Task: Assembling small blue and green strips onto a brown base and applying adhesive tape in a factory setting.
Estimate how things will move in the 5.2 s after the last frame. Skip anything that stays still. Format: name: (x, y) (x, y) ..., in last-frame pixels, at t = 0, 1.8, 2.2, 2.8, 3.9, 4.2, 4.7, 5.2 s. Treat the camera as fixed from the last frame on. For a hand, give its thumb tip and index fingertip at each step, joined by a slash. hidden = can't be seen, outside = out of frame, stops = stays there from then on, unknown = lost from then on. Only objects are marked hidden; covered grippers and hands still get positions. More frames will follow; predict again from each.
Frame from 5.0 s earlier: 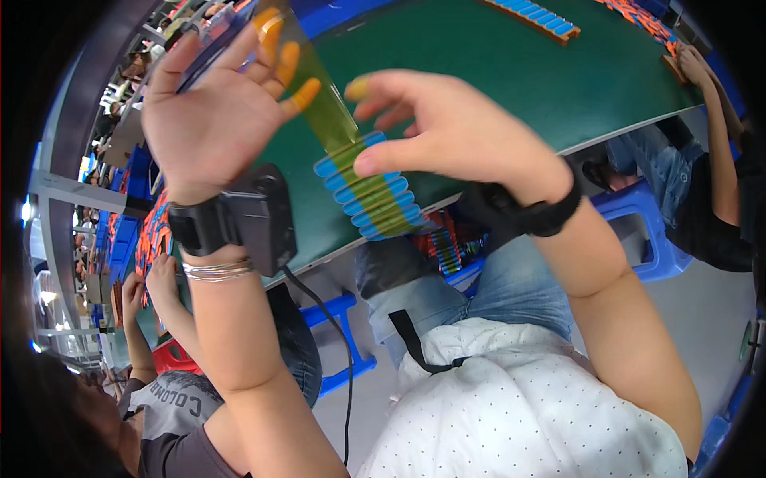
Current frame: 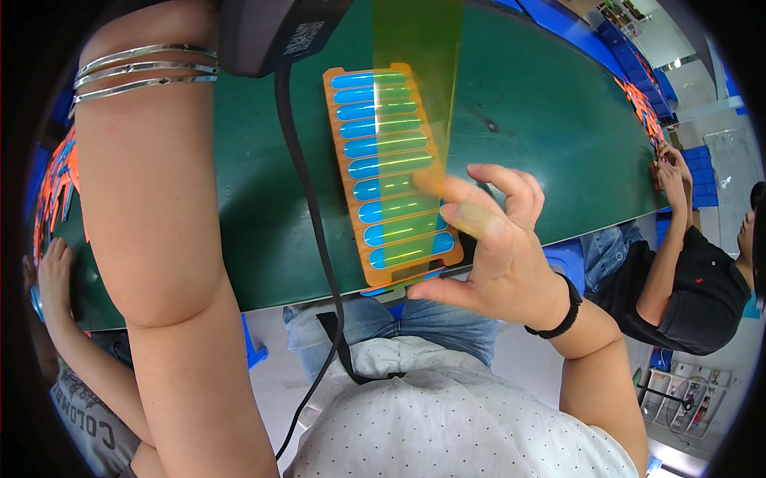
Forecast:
long yellow adhesive tape with attached blue strips: hidden (397, 161) (386, 168) (422, 92) (475, 254) (486, 291) (468, 171) (255, 282)
brown grooved tray: (390, 173) (390, 173) (390, 173) (391, 167) (584, 119) stops
brown grooved tray: hidden hidden hidden (114, 158) (114, 158) (114, 158) (114, 158) (131, 164)
right hand: (414, 298)/(448, 210) (418, 205)/(414, 217) (390, 120)/(402, 153) (390, 77)/(358, 50) (461, 344)/(453, 322) (477, 392)/(475, 376) (469, 77)/(445, 69) (155, 98)/(107, 119)

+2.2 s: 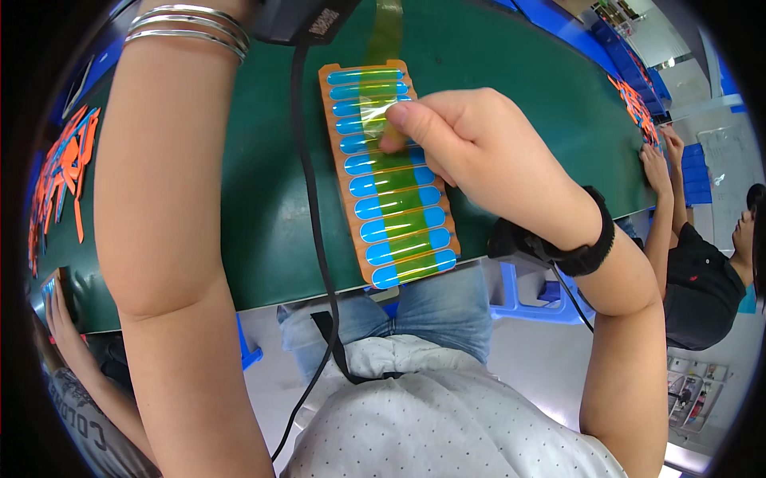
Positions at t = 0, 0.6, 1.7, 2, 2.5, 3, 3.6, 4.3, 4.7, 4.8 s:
long yellow adhesive tape with attached blue strips: (390, 161) (429, 86) (482, 246) (490, 284) (494, 152) (275, 260) (280, 257) (391, 163) (392, 154) (383, 146)
brown grooved tray: (387, 170) (396, 160) (581, 117) stops
brown grooved tray: hidden (112, 150) (112, 150) (112, 150) (112, 150) (128, 158) (140, 167) (369, 176) (373, 161) (373, 161)
right hand: (395, 113)/(405, 148) (396, 72)/(363, 45) (466, 338)/(457, 316) (480, 387)/(478, 371) (473, 74)/(448, 66) (154, 92)/(105, 112) (180, 103)/(132, 127) (380, 109)/(324, 120) (420, 108)/(364, 94) (466, 152)/(440, 120)

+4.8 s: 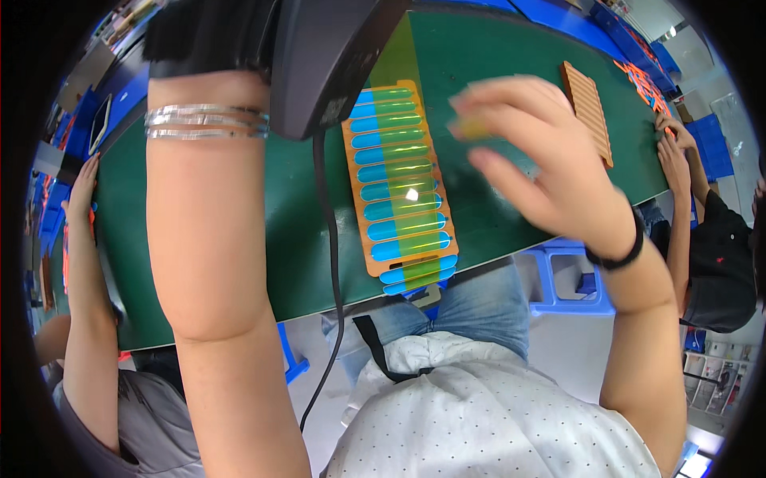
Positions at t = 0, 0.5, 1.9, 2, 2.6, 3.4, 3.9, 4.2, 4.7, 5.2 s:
long yellow adhesive tape with attached blue strips: (407, 167) (412, 175) (412, 203) (412, 200) (387, 167) (400, 103) (478, 255) (595, 351) (578, 305) (535, 93)
right hand: (483, 163)/(454, 138) (443, 293)/(432, 259) (421, 162)/(422, 187) (419, 155)/(421, 181) (423, 54)/(413, 63) outside/(362, 43) (492, 281)/(480, 266) (516, 411)/(499, 406) (597, 388)/(601, 378) (536, 279)/(510, 202)

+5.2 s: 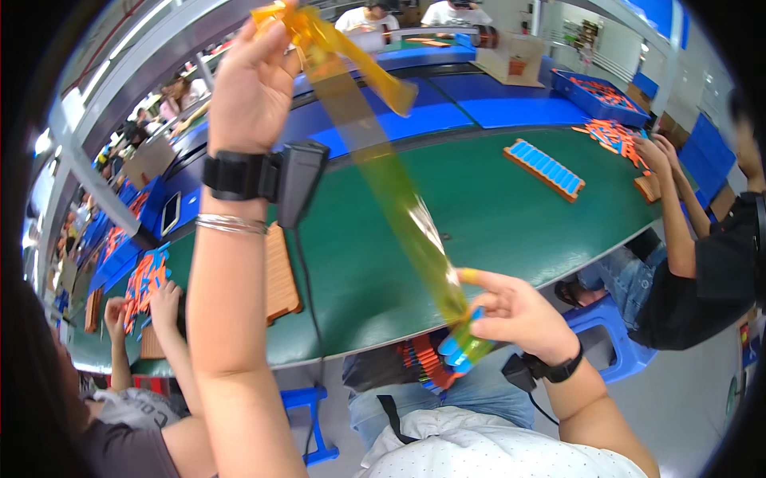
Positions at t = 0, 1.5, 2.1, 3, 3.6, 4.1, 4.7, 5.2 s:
long yellow adhesive tape with attached blue strips: (407, 215) (375, 243) (388, 257) (399, 271) (398, 273) (395, 267) (396, 265) (402, 263)
brown grooved tray: (543, 170) (433, 242) (404, 273) (382, 257) stops
left hand: (270, 24)/(281, 3) (261, 65)/(301, 36) (314, 98)/(331, 61) unknown
right hand: (471, 330)/(454, 283) (409, 234)/(425, 170) (371, 264)/(392, 220) (436, 340)/(417, 322) (423, 309)/(419, 305) (402, 267)/(413, 287) (382, 223)/(392, 243) (370, 197)/(381, 215)

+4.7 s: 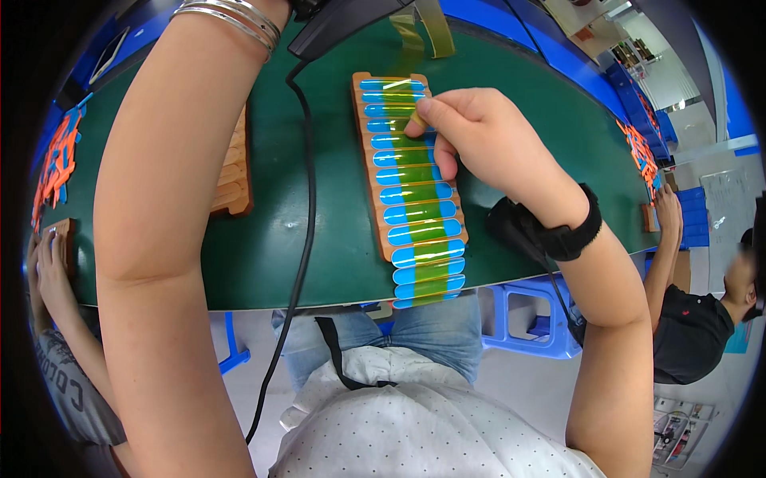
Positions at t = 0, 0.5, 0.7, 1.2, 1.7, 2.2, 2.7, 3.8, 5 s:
long yellow adhesive tape with attached blue strips: (415, 173) (413, 169) (413, 164) (608, 93) (621, 220) (665, 266) hidden outside (493, 93)
brown grooved tray: (407, 165) (407, 165) (407, 165) (407, 165) (407, 165) (440, 148) (480, 122) (613, 176) (613, 176)
right hand: (419, 103)/(413, 137) (410, 60)/(406, 90) (414, 45)/(408, 66) (544, 173)/(469, 81) (552, 209)/(506, 175) (461, 205)/(469, 148) (465, 181)/(459, 160) unknown

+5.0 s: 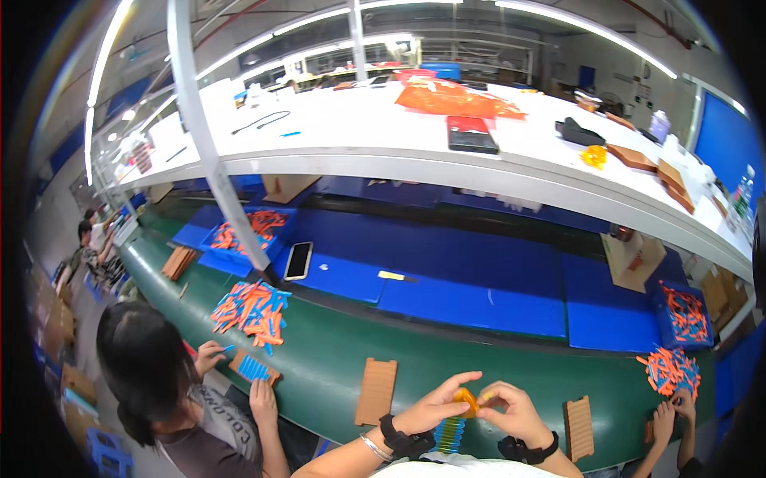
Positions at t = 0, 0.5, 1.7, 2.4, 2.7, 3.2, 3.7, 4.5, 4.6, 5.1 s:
long yellow adhesive tape with attached blue strips: (455, 424) (465, 423) (463, 429) (464, 417) (465, 386) (467, 411) (468, 425) (455, 429) (454, 429) (458, 421)
left hand: (469, 405)/(481, 375) (476, 430)/(494, 398) (469, 411)/(477, 384) (451, 381)/(456, 364) (460, 361)/(438, 314) (460, 379)/(479, 363) (427, 405)/(459, 393) (465, 399)/(457, 366) (465, 399)/(454, 365) (456, 404)/(443, 357)
right hand: (479, 414)/(477, 399) (475, 430)/(474, 410) (476, 438)/(464, 411) (497, 403)/(503, 402) (493, 378)/(495, 363) (470, 395)/(481, 394) (463, 419)/(467, 415) (457, 411)/(457, 398) (457, 410)/(456, 400) (464, 409)/(460, 390)

